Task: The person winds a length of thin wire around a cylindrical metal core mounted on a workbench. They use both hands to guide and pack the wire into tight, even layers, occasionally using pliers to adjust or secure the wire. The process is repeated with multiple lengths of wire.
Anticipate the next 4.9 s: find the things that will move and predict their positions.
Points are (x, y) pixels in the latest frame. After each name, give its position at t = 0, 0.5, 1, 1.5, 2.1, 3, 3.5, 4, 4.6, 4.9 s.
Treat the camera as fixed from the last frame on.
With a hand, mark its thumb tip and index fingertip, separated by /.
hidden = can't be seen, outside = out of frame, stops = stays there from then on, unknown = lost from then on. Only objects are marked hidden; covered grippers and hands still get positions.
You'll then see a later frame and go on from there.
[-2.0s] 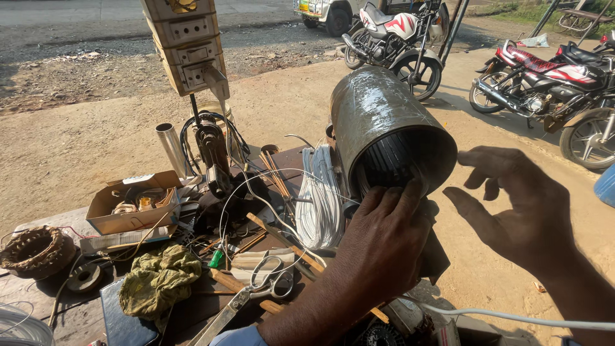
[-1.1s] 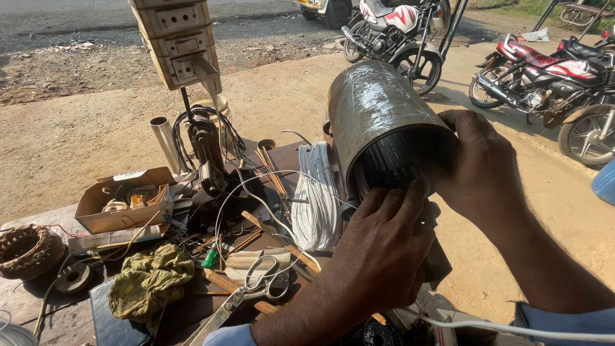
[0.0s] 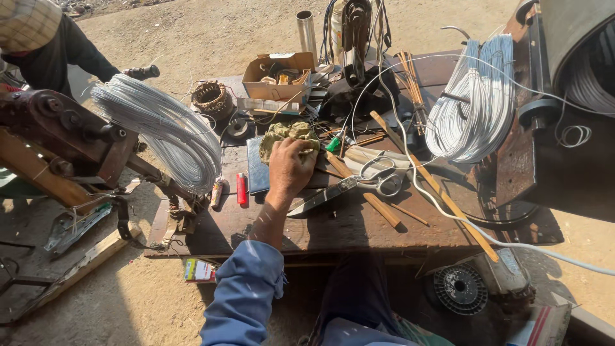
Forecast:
cylindrical metal motor stator: (581, 50) (581, 50) (581, 50) (581, 50) (581, 50) (581, 50) (581, 50) (581, 50) outside outside
long wooden strip: (434, 186) (434, 186) (432, 184) (420, 188) (410, 184) (425, 190) stops
short thin wooden stick: hidden hidden hidden hidden hidden hidden (461, 252) outside outside outside
crumpled green rag: (283, 140) (295, 146) stops
left hand: (315, 150)/(312, 144) (357, 165)/(358, 144) (383, 156)/(382, 149) (397, 162)/(394, 156) (402, 154)/(398, 149) (424, 202)/(423, 193) (439, 254)/(439, 243) (519, 102)/(513, 41) (573, 74)/outside (579, 73)/outside

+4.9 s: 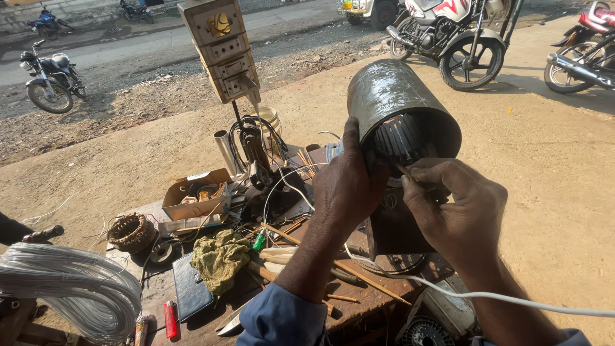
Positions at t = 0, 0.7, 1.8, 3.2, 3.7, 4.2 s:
left hand: (385, 164)/(344, 120) (379, 163)/(348, 117) (375, 165)/(345, 120) (380, 170)/(340, 121) (384, 168)/(344, 121) (346, 203)/(336, 169)
right hand: (408, 178)/(416, 177) (396, 184)/(402, 178) (388, 206)/(398, 183) (423, 215)/(414, 193) (422, 208)/(418, 183) (480, 161)/(498, 149)

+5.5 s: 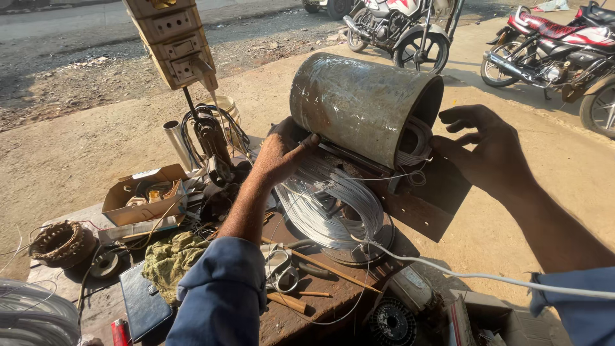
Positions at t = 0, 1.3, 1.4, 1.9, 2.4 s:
cylindrical metal motor stator: (365, 108) (365, 118) (362, 127) (341, 152) (353, 114)
thin white wire strand: (375, 179) (393, 259) (397, 269) (389, 260) hidden
left hand: (319, 137)/(311, 120) (318, 149)/(300, 144) (317, 151)/(298, 145) (314, 164)/(298, 152) (357, 211)/(347, 188)
right hand: (433, 146)/(434, 122) (459, 206)/(457, 194) (458, 218)/(456, 207) (473, 268)/(480, 260) unknown

